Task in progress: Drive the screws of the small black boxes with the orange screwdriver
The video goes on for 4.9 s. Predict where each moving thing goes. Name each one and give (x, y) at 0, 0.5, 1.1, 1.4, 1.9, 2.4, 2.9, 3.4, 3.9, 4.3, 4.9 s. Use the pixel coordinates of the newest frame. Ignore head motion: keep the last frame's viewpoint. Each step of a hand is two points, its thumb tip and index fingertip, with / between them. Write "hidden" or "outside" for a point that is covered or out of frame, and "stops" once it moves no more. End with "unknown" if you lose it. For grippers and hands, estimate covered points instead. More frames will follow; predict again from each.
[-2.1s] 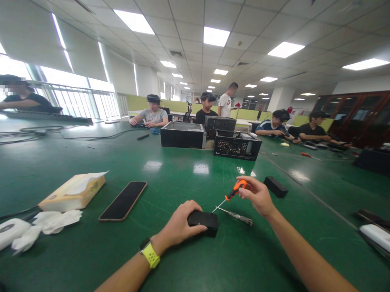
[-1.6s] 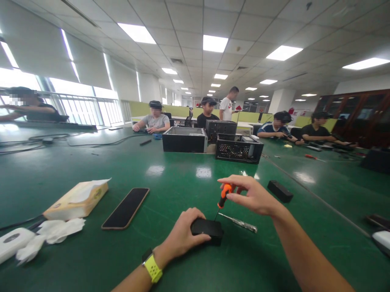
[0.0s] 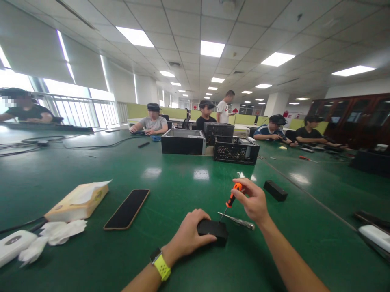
orange-handled screwdriver: (231, 200) (238, 205) (232, 201) (235, 204) (232, 206) (226, 211) (227, 210) (221, 212) (221, 211) (223, 211) (226, 214)
left hand: (217, 239)/(211, 223) (220, 245)/(215, 227) stops
right hand: (232, 189)/(231, 181) (239, 192)/(244, 187) (231, 191)/(236, 191) (235, 194)/(235, 193) (233, 197)/(237, 196) (225, 203)/(230, 201) (226, 203)/(231, 201) (225, 208)/(223, 199) (225, 208)/(219, 196) (226, 207)/(219, 195) (224, 209)/(221, 197)

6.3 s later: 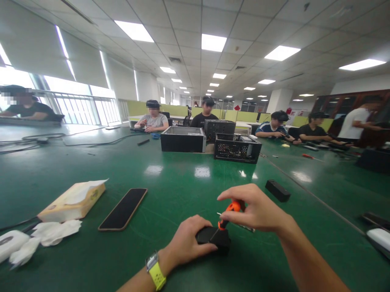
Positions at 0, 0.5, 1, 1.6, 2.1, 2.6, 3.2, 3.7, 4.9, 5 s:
orange-handled screwdriver: (224, 221) (222, 218) (228, 203) stops
clear-handled tester screwdriver: (242, 226) (242, 226) (242, 226) (242, 226) (236, 223) (245, 239) (240, 239) (236, 241) (235, 229) (235, 229)
right hand: (223, 217)/(219, 202) (226, 216)/(218, 202) (232, 194)/(235, 193) (236, 206)/(236, 204) (242, 229)/(243, 227) (256, 246)/(253, 238) (248, 248)/(247, 239) (244, 251)/(244, 242) (228, 257)/(221, 225) (225, 261)/(220, 230)

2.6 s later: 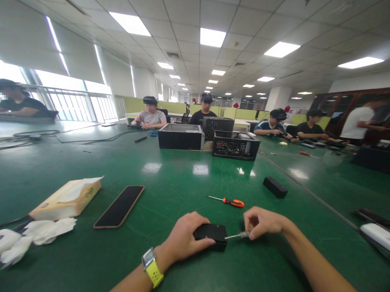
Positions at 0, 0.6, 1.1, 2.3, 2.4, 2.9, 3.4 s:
clear-handled tester screwdriver: (242, 235) (237, 236) (232, 237) (232, 226) stops
small black box: (210, 236) (211, 236) (211, 235) (212, 236) (211, 237) (211, 232) (282, 181)
left hand: (215, 242)/(211, 227) (214, 243)/(210, 227) (215, 245)/(211, 227) (214, 246)/(212, 229) (214, 246)/(213, 228) (212, 238)/(210, 218) (194, 208)/(195, 200)
right hand: (253, 242)/(250, 235) (245, 244)/(244, 236) (241, 247)/(241, 239) (225, 254)/(218, 222) (222, 258)/(217, 227) (218, 244)/(217, 228) (287, 184)/(295, 185)

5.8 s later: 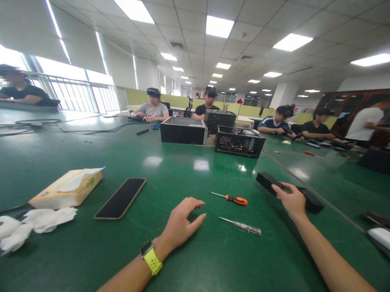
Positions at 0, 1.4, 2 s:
small black box: (270, 184) (208, 229) (208, 229)
left hand: (204, 214)/(205, 205) (207, 240)/(205, 222) (208, 235)/(207, 223)
right hand: (274, 183)/(280, 183) (233, 206)/(232, 213) (245, 197)/(241, 197)

